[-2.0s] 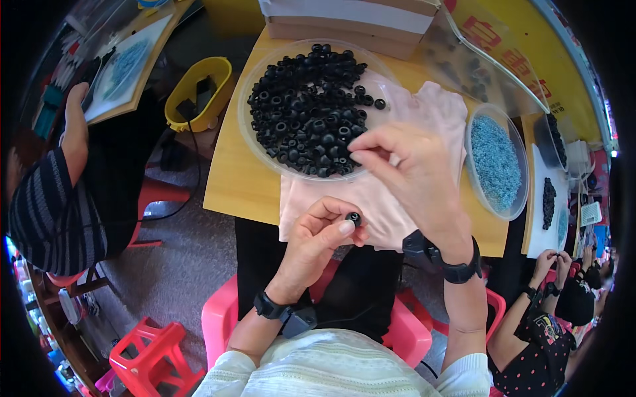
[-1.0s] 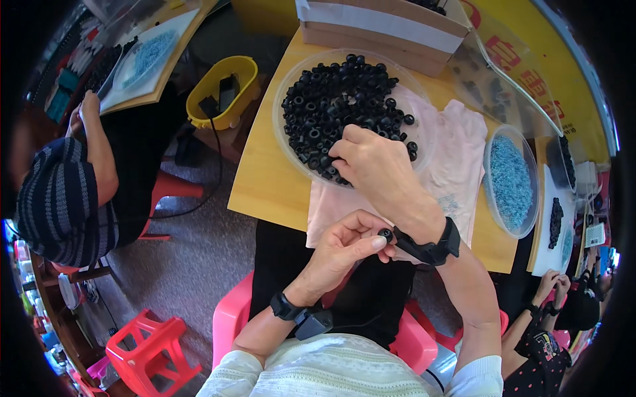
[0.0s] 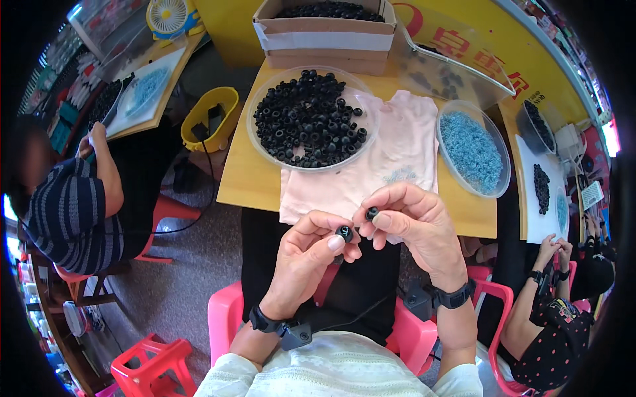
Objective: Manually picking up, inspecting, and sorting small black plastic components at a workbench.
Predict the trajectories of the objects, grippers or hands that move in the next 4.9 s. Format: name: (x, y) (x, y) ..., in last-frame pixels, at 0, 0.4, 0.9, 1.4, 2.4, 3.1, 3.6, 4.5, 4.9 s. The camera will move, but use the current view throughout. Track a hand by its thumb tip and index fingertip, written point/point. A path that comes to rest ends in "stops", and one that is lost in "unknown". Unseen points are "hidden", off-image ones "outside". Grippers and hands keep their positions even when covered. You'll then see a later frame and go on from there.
round black cord-lock shell: (344, 233) (344, 240) (349, 237) (347, 236) (353, 246) (355, 242) (366, 245) (369, 242) (372, 243)
small black cord-lock plunger: (372, 213) (372, 223) (370, 220) (357, 229) (358, 238) (358, 234) hidden hidden (375, 234)
left hand: (336, 239)/(345, 223) (335, 246)/(345, 230) (343, 245)/(349, 223) (344, 245)/(345, 226) (348, 255)/(349, 242) (347, 243)/(354, 238) (355, 246)/(361, 243) (360, 237)/(367, 235) (352, 226)/(380, 238)
right hand: (382, 217)/(368, 202) (379, 226)/(371, 211) (381, 223)/(370, 204) (368, 231)/(359, 218) (369, 238)/(360, 228) (361, 253)/(364, 228) (367, 253)/(373, 232) (368, 254)/(374, 227) (368, 254)/(380, 223)

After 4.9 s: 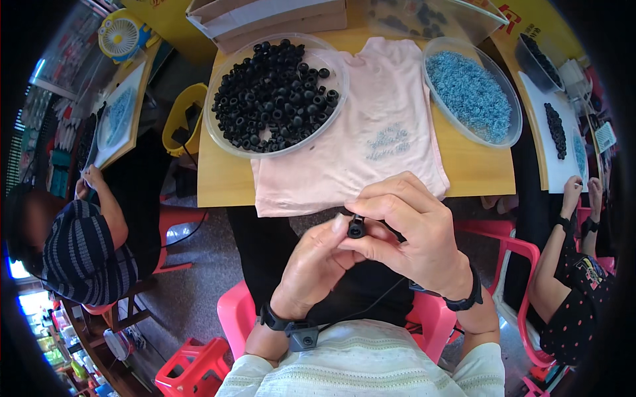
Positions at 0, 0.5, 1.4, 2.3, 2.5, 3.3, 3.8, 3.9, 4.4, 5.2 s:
round black cord-lock shell: (356, 229) (354, 248) (345, 248) (345, 254) (350, 239) (400, 98) hidden hidden hidden hidden
small black cord-lock plunger: (358, 218) (355, 237) (347, 238) hidden hidden hidden hidden hidden hidden hidden
left hand: (329, 212)/(369, 219) (328, 240)/(374, 247) (316, 237)/(353, 237) (322, 244)/(349, 257) (324, 231)/(359, 241) (323, 181)/(359, 184) (317, 172)/(341, 170) (318, 170)/(341, 168) (321, 166)/(335, 153) (324, 164)/(334, 145)
right hand: (354, 243)/(358, 207) (350, 265)/(348, 226) (345, 263)/(345, 220) (351, 272)/(352, 244) (347, 257)/(353, 226) (405, 118)/(415, 79) outside (426, 13)/(429, 12) (458, 101)/(458, 96) (327, 110)/(324, 97)

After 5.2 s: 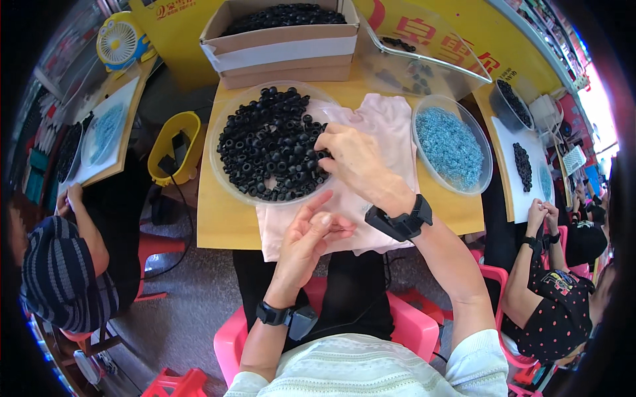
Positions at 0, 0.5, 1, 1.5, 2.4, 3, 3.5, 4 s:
round black cord-lock shell: (323, 155) (353, 240) (332, 252) (345, 229) (349, 230) (366, 257) (375, 272) (333, 247)
left hand: (328, 215)/(332, 195) (345, 249)/(351, 232) (333, 255)/(336, 248) (344, 231)/(349, 221) (349, 235)/(351, 223) (359, 266)/(368, 245) (371, 281)/(377, 257) (331, 253)/(342, 233)
right hand: (327, 162)/(325, 149) (361, 249)/(357, 236) (404, 220)/(404, 210) (393, 184)/(391, 176) (411, 188)/(410, 184) (419, 221)/(421, 210) (388, 281)/(391, 270) (348, 279)/(342, 248)

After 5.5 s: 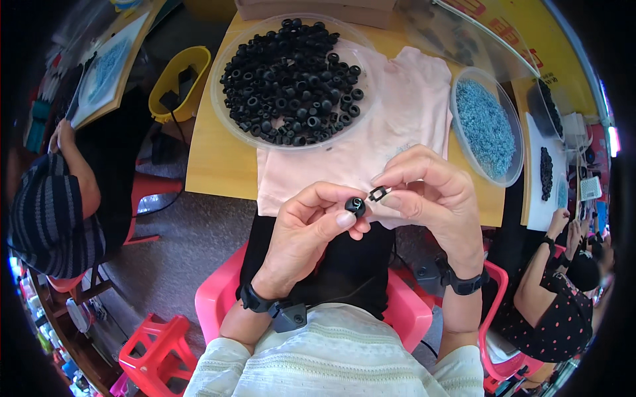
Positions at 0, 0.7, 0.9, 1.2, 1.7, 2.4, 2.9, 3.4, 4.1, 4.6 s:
round black cord-lock shell: (355, 206) (368, 232) (368, 234) (369, 237) (362, 240) (372, 248) (372, 241) (369, 240) stops
small black cord-lock plunger: (378, 194) (385, 228) (386, 230) (383, 235) (371, 234) (382, 242) (384, 234) (391, 228) (383, 238) (378, 236)
tiny metal spring: (356, 203) hidden hidden hidden hidden hidden (373, 238) (373, 238) hidden hidden
left hand: (350, 213)/(356, 194) (358, 243)/(365, 222) unknown
right hand: (390, 197)/(384, 181) (396, 231)/(391, 216) (397, 232)/(393, 217) (392, 237)/(388, 222) (382, 238)/(374, 226) (393, 245)/(387, 232) (393, 241)/(385, 226) (401, 232)/(390, 219) (394, 241)/(386, 230) (387, 238)/(381, 228)

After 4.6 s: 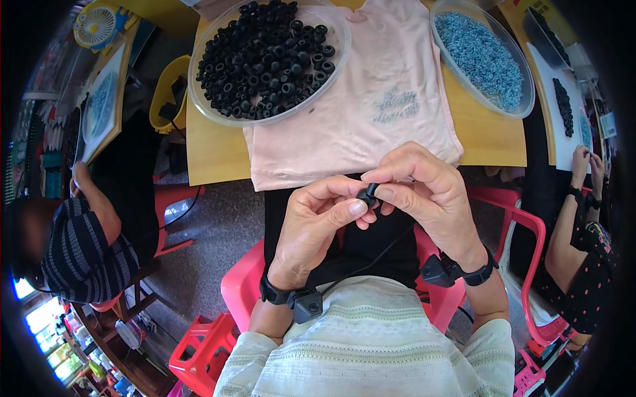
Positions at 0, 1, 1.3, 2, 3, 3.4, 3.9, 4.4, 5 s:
round black cord-lock shell: (366, 198) (363, 198) (367, 195) (376, 192) (374, 197) (376, 186) (368, 186) (360, 187) (374, 188)
small black cord-lock plunger: (372, 190) (365, 191) (371, 188) (376, 182) hidden hidden hidden hidden (374, 176)
left hand: (359, 204)/(365, 187) (357, 206)/(361, 193) (358, 200)/(361, 188) (351, 184)/(378, 186) (358, 190)/(379, 193) (356, 174)/(383, 178) (359, 174)/(349, 150) (351, 176)/(349, 148) (385, 214)/(371, 146)
right hand: (383, 191)/(374, 180) (379, 194)/(379, 184) (375, 207)/(378, 184) (383, 200)/(392, 184) (382, 206)/(386, 189) (385, 194)/(390, 176) (378, 183)/(380, 167) (365, 198)/(369, 174) (370, 201)/(378, 174)

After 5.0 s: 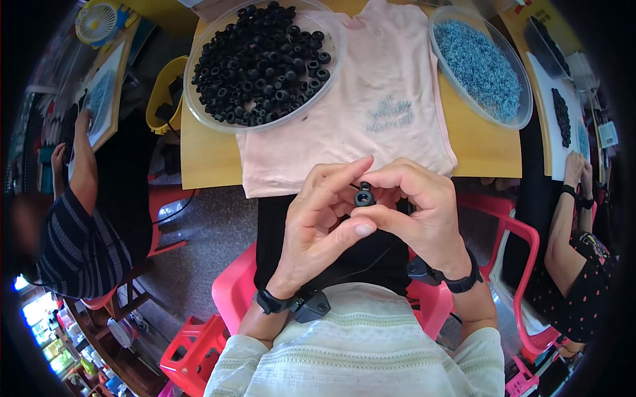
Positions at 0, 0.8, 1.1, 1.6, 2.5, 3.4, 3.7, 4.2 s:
round black cord-lock shell: (364, 198) (368, 212) (368, 210) (368, 203) (356, 161) hidden hidden hidden
small black cord-lock plunger: (365, 187) (370, 201) (368, 199) (369, 192) hidden hidden hidden hidden
left hand: (374, 225)/(363, 156) (383, 239)/(372, 179) (381, 234)/(370, 180) (379, 221)/(367, 171) (346, 175)/(348, 152) (351, 172)/(353, 152) (354, 171)/(354, 152) (360, 174)/(358, 154)
right hand: (360, 212)/(368, 184) (363, 227)/(372, 200) (361, 227)/(371, 199) (364, 219)/(369, 190) (355, 166)/(350, 157) (368, 172)/(374, 163) (369, 173)/(376, 164) (368, 168)/(375, 163)

